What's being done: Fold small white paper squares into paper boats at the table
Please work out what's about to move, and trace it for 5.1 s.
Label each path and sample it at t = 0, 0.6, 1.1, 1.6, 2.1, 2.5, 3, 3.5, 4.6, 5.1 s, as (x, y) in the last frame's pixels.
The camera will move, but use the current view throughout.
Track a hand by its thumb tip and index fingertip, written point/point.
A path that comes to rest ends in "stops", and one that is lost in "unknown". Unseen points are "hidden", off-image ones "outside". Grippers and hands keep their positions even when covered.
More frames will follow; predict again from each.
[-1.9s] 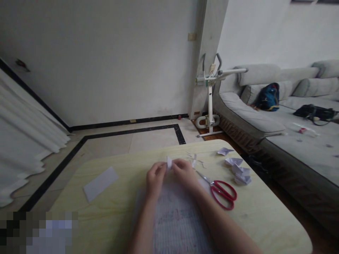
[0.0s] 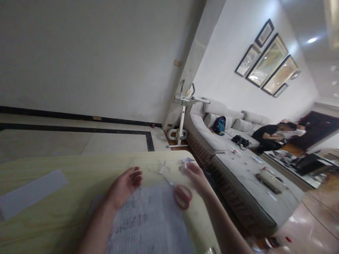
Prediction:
small white folded paper boat: (186, 165) (200, 178) (198, 180) (197, 181) (198, 184) (198, 186) (198, 186) (198, 187) (198, 191) (200, 194)
right hand: (184, 169)/(182, 168) (200, 177)/(198, 178) (201, 179)/(199, 180) (200, 180)/(198, 182) (200, 188)/(198, 183) (201, 191)/(198, 181) (199, 191)/(197, 180) (201, 190)/(198, 184) (201, 195)/(199, 190) (203, 198)/(201, 195)

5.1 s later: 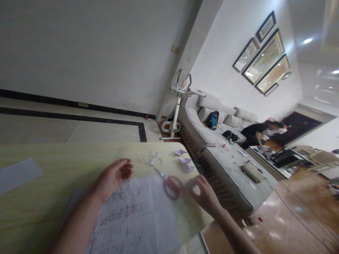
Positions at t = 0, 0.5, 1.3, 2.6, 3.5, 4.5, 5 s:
small white folded paper boat: (190, 184) (139, 164) (134, 164) (133, 166) (138, 165) stops
left hand: (127, 163)/(129, 161) (136, 164)/(137, 160) (132, 162)/(134, 160) (130, 162)/(133, 155) (134, 164)/(137, 160) (137, 165)/(138, 161) (138, 166)/(138, 162)
right hand: (192, 188)/(191, 185) (137, 170)/(141, 165) (139, 168)/(137, 165) (142, 167)/(140, 166) (141, 168)/(140, 169) (143, 168)/(144, 169) (143, 168)/(143, 169)

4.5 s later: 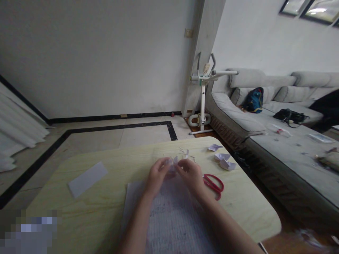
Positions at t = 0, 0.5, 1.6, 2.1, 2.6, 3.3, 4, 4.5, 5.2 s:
right hand: (177, 166)/(178, 167) (178, 166)/(178, 167) (178, 166)/(177, 168) (177, 170)/(175, 170) (174, 172)/(172, 170) (177, 165)/(174, 166) (175, 166)/(173, 169) (176, 167)/(175, 168) (178, 165)/(175, 161)

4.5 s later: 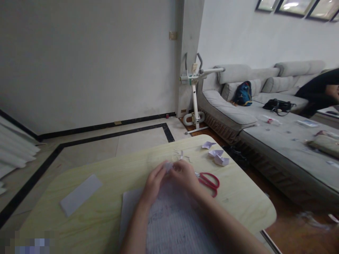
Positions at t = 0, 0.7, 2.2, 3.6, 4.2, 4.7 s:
right hand: (172, 169)/(171, 170) (173, 167)/(171, 163) (172, 170)/(171, 164) (170, 171)/(169, 165) (171, 170)/(170, 164) (171, 170)/(166, 162)

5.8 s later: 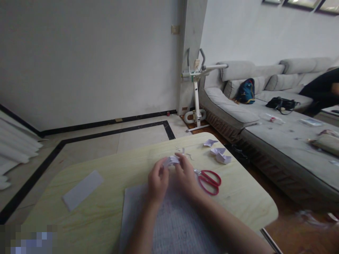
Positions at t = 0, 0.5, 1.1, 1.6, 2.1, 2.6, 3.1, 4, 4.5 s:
right hand: (177, 165)/(175, 155) (178, 165)/(174, 157) (177, 167)/(172, 157) (176, 169)/(170, 156) (174, 169)/(167, 160) (175, 168)/(169, 159) (177, 170)/(169, 160) (173, 163)/(167, 160) (171, 166)/(166, 163)

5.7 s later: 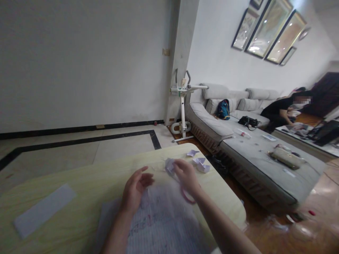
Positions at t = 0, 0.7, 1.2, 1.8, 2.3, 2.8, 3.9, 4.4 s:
small white folded paper boat: (170, 167) (205, 176) (204, 175) (204, 175) (204, 175) (204, 175) (204, 175) hidden
flat white paper sheet: (45, 210) (45, 210) (45, 210) (45, 210) (45, 210) (45, 210) (39, 214) (34, 211)
left hand: (143, 173)/(147, 168) (140, 174)/(144, 171) (139, 174)/(143, 171) (139, 174)/(143, 171) (138, 172)/(143, 171) (125, 171)/(135, 170) (128, 171)/(130, 170) (126, 172)/(127, 171)
right hand: (174, 166)/(170, 167) (208, 176)/(203, 177) (207, 187)/(208, 183) (211, 181)/(207, 175) (204, 182)/(208, 172) (60, 210)/(66, 189) (42, 217)/(56, 203) (41, 204)/(47, 195)

